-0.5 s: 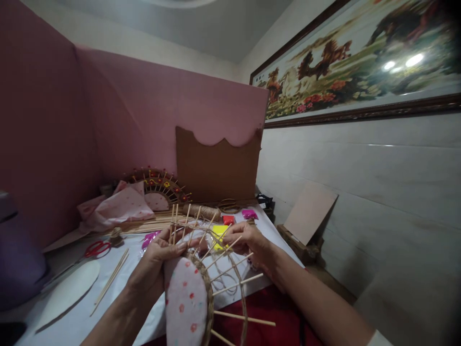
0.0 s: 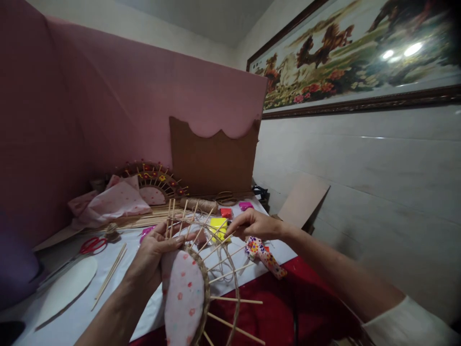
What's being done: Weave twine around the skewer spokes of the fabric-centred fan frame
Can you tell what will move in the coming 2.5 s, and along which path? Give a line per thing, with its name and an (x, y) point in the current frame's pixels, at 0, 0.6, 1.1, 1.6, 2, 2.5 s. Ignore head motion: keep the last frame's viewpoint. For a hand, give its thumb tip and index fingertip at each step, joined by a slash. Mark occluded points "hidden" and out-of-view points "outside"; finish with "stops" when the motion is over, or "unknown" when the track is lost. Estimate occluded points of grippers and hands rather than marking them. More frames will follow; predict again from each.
fan frame with skewer spokes and fabric centre: (200, 275) (202, 277) (201, 271) (198, 272) (198, 268) (201, 263)
jute twine strand: (225, 237) (222, 247) (229, 241) (230, 249) (227, 243) (218, 240)
left hand: (191, 240)/(184, 222) (195, 242)/(190, 222) (188, 239)/(182, 220) (185, 239)/(180, 220) (182, 237)/(176, 219) (177, 238)/(170, 222)
right hand: (234, 236)/(226, 237) (238, 249)/(226, 255) (242, 241)/(234, 245) (240, 247)/(230, 250) (232, 246)/(226, 246) (217, 240)/(214, 247)

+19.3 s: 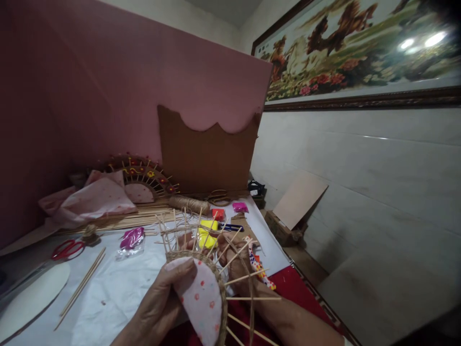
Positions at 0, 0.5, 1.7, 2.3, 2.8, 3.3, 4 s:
fan frame with skewer spokes and fabric centre: (210, 273) (204, 271) (194, 272) (195, 274) (193, 271) (191, 268) (184, 262)
jute twine strand: (220, 240) hidden (229, 247) (229, 266) (236, 265) (234, 268) (230, 277)
left hand: (196, 264)/(193, 263) (189, 262)/(184, 259) (184, 258)/(179, 262) (187, 259)/(180, 259) (183, 257)/(178, 258) (179, 255)/(173, 255) (173, 248)/(167, 249)

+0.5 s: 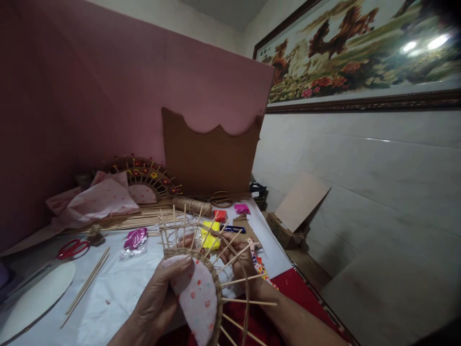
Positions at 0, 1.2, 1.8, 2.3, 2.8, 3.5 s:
fan frame with skewer spokes and fabric centre: (207, 271) (197, 272) (198, 274) (197, 271) (194, 268) (187, 262)
jute twine strand: hidden (232, 247) (232, 266) (239, 265) (237, 269) (233, 277)
left hand: (192, 262)/(187, 259) (188, 258)/(183, 262) (190, 259)/(183, 259) (187, 257)/(181, 257) (183, 254)/(177, 255) (177, 248)/(171, 249)

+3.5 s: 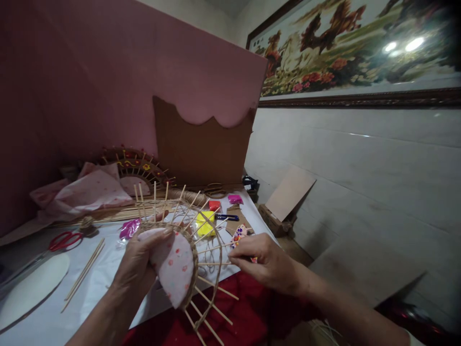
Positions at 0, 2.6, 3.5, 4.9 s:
fan frame with skewer spokes and fabric centre: (185, 246) (174, 234) (165, 230) (163, 227)
jute twine strand: (228, 257) (222, 267) (216, 283) (203, 290)
left hand: (175, 234)/(169, 235) (160, 226)/(152, 224) (147, 222)/(139, 219) (145, 221)/(136, 221)
right hand: (235, 260)/(231, 269) (230, 272)/(224, 277) (237, 303)/(220, 294) (216, 307)/(203, 306)

